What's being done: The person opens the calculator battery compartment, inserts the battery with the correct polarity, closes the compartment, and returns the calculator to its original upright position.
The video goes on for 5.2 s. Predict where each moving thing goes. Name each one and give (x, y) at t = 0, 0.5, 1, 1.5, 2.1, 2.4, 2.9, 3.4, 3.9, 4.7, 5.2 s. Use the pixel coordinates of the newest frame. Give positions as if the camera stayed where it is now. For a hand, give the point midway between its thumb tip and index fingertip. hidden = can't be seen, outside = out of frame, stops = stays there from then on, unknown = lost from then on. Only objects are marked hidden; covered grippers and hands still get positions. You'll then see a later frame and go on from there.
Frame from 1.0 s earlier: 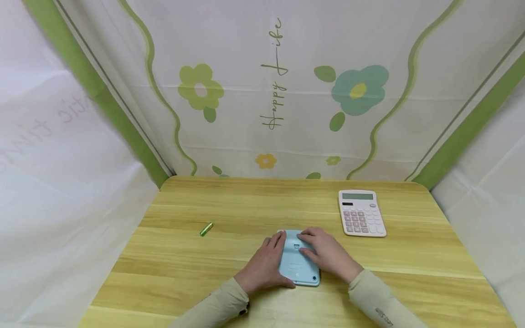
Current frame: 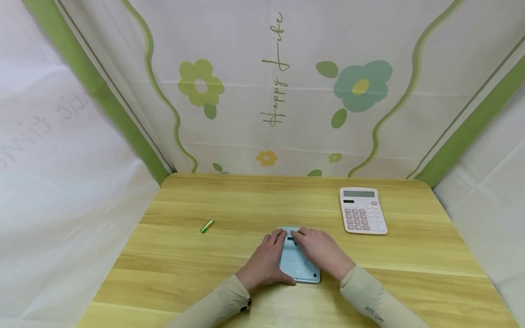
light blue battery cover: (294, 236) (293, 233) (293, 232) (302, 230) (317, 227) (324, 229) (328, 235) stops
right hand: (295, 241) (296, 238) (295, 240) (300, 233) (317, 228) (326, 229) (329, 236) (330, 238) (330, 236) stops

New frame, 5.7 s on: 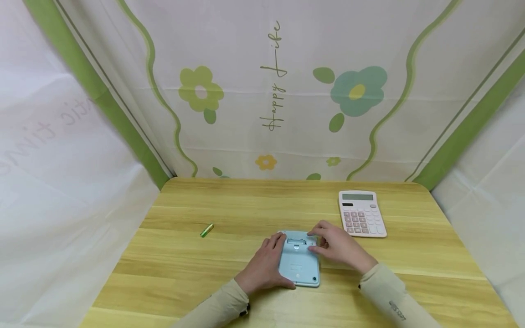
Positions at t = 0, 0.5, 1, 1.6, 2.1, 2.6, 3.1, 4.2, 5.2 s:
green battery: (208, 231) (208, 231) (208, 231) (208, 229) (208, 229) (214, 225) (229, 218) (229, 221) (255, 230)
left hand: (292, 262) (293, 261) (278, 243) (220, 216) (211, 231) (216, 229) (230, 222) (228, 217) (255, 231)

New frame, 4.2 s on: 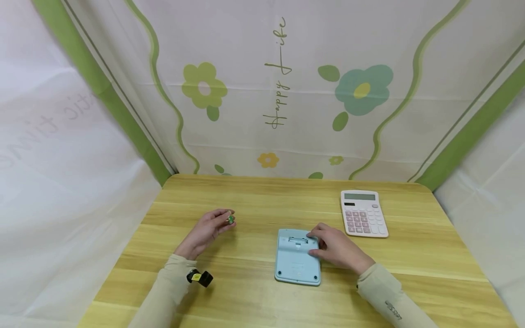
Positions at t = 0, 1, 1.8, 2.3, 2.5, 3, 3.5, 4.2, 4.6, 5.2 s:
green battery: (231, 219) (257, 228) (290, 236) (293, 239) (296, 240) (299, 240) stops
left hand: (230, 215) (257, 229) (291, 240) (293, 242) (295, 243) (294, 243) (294, 243) (293, 246) (292, 247) (293, 257)

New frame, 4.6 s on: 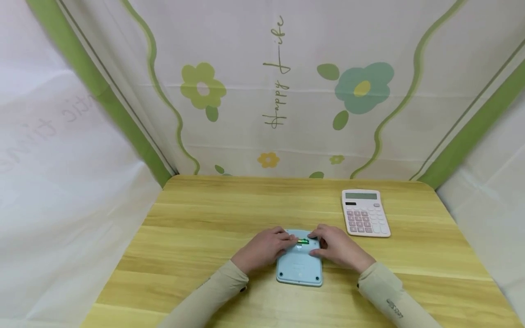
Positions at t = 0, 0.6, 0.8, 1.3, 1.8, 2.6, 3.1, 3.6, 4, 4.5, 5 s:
left hand: (293, 248) (294, 258) (293, 262) (290, 258) (290, 258) unknown
right hand: (310, 247) (310, 247) (310, 247) (310, 247) (309, 248) (332, 232) (331, 246) (332, 246) (334, 246) (333, 239) (331, 235)

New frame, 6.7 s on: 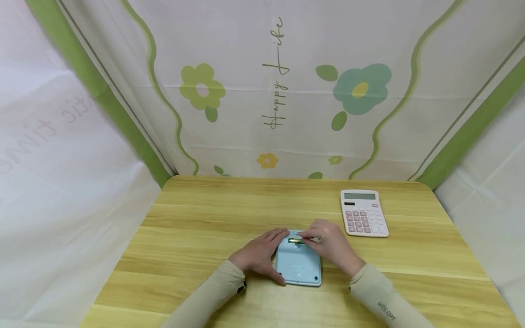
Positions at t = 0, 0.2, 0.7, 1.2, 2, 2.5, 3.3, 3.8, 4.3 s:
right hand: (301, 242) (296, 245) (294, 246) (294, 247) (295, 249) (296, 248) (297, 250) (299, 250) (313, 249)

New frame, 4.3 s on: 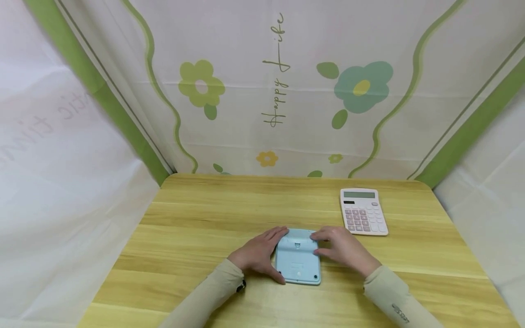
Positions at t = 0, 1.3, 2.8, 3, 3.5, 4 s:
light blue calculator: (299, 256) (298, 256) (307, 243) stops
left hand: (288, 257) (286, 254) (306, 250) (306, 251) (303, 251) (301, 252)
right hand: (313, 248) (314, 248) (311, 228) (310, 228) (315, 223) (315, 226)

